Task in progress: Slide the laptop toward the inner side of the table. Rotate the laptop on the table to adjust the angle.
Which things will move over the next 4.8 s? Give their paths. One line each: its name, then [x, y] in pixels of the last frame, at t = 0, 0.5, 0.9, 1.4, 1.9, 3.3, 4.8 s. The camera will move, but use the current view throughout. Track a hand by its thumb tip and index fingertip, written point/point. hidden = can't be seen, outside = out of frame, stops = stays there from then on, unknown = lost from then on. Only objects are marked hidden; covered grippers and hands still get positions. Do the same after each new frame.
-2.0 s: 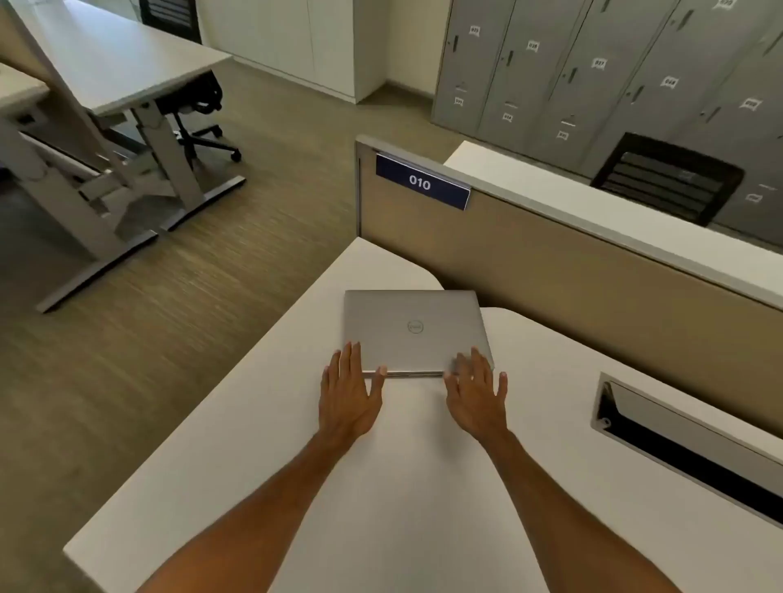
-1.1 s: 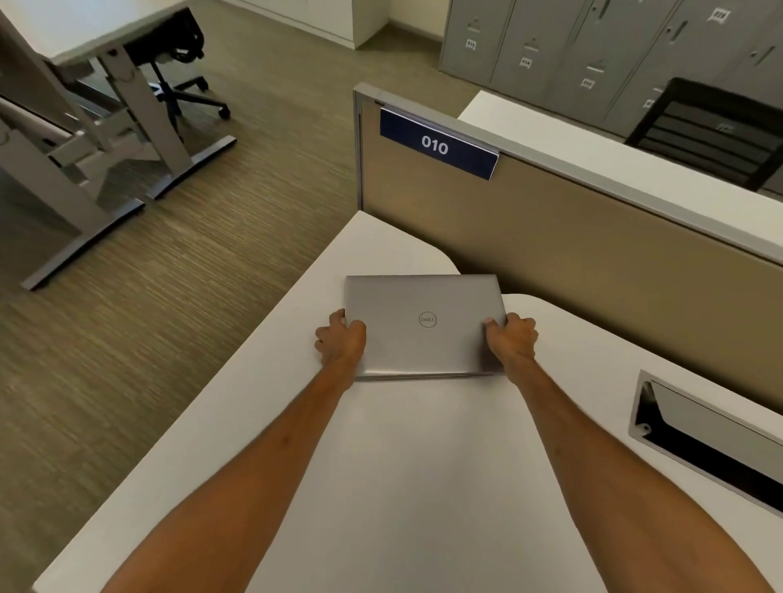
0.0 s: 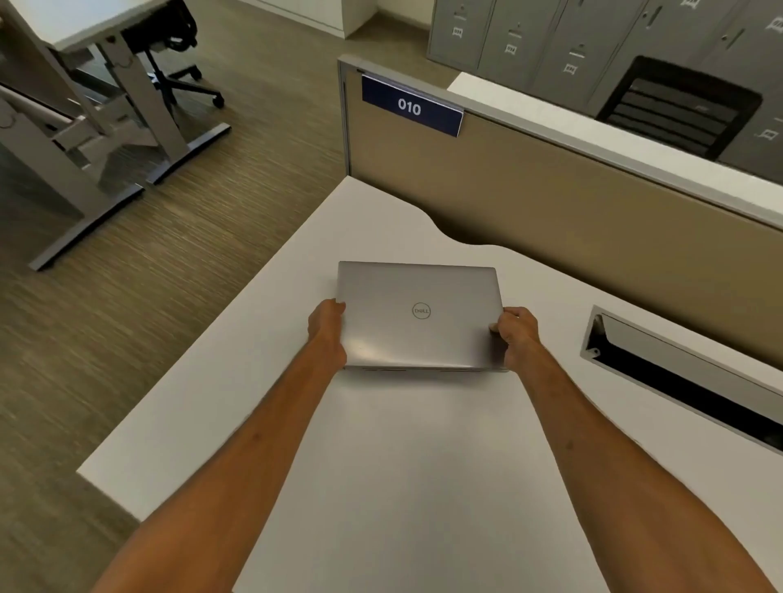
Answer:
silver Dell laptop: [421, 313] [467, 385] [519, 450] [578, 533] [597, 559] [602, 573] [602, 579]
left hand: [346, 308]/[351, 307] [385, 376]/[372, 370] [432, 436]/[416, 422] [493, 513]/[479, 494] [510, 539]/[494, 519] [520, 535]/[511, 508] [498, 547]/[466, 504]
right hand: [494, 327]/[499, 312] [552, 398]/[549, 379] [612, 464]/[603, 442] [665, 556]/[656, 524] [684, 576]/[677, 546] outside/[681, 590] [673, 591]/[692, 565]

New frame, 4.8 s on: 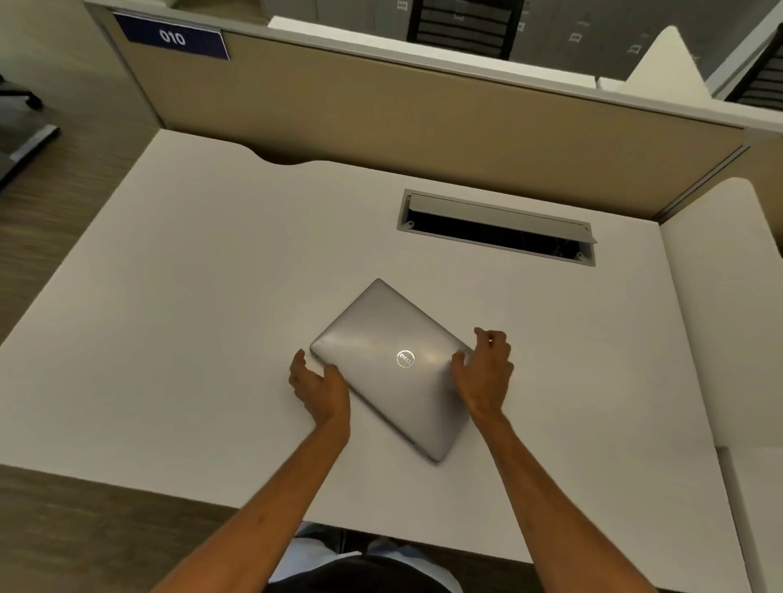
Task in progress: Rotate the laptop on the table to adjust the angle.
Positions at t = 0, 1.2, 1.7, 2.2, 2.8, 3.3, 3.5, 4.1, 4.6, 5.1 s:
silver Dell laptop: [403, 362] [406, 361] [409, 366] [409, 373] [408, 376] [406, 375] [405, 375] [406, 376] [405, 384] [410, 382]
left hand: [330, 371]/[306, 355] [367, 368]/[369, 369] [359, 332]/[358, 345] [373, 323]/[373, 337] [386, 323]/[370, 330] [357, 429]/[320, 410] [375, 447]/[350, 441] [385, 442]/[366, 438] [367, 439]/[348, 443] [344, 409]/[331, 409]
right hand: [461, 358]/[475, 338] [443, 337]/[445, 332] [454, 363]/[464, 363] [453, 389]/[461, 394] [447, 394]/[457, 401] [453, 343]/[462, 326] [446, 325]/[450, 312] [445, 315]/[438, 313] [458, 333]/[449, 324] [482, 358]/[479, 345]

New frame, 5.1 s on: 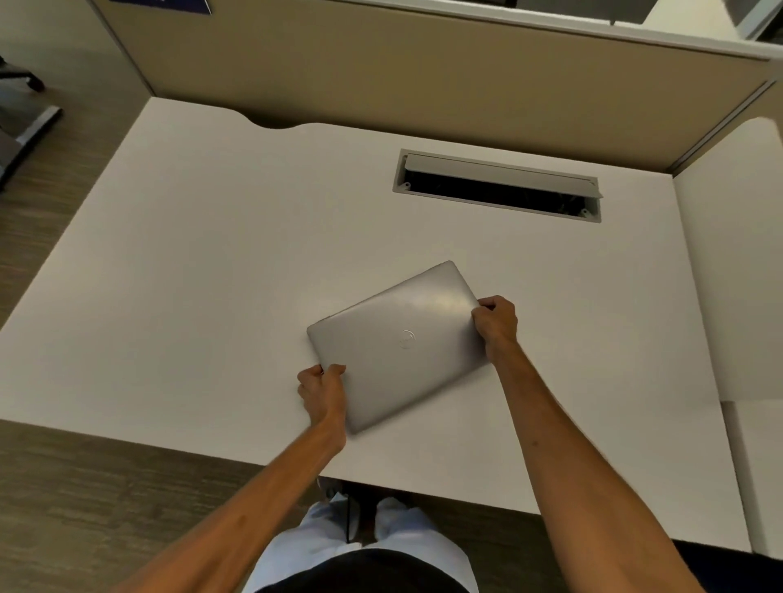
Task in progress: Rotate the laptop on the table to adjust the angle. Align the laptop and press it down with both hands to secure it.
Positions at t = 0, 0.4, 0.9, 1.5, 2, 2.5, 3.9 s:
silver Dell laptop: [405, 341] [401, 346] [400, 351] [401, 356] stops
left hand: [340, 367]/[327, 369] [330, 348]/[318, 346] [327, 333]/[318, 327] [315, 339]/[324, 348] [316, 339]/[325, 344] [318, 340]/[323, 339] [365, 339]/[360, 299]
right hand: [478, 317]/[476, 304] [484, 348]/[482, 337] [481, 372]/[484, 365] [479, 377]/[483, 370] [477, 375]/[485, 372] [479, 376]/[485, 371] [431, 353]/[450, 325]

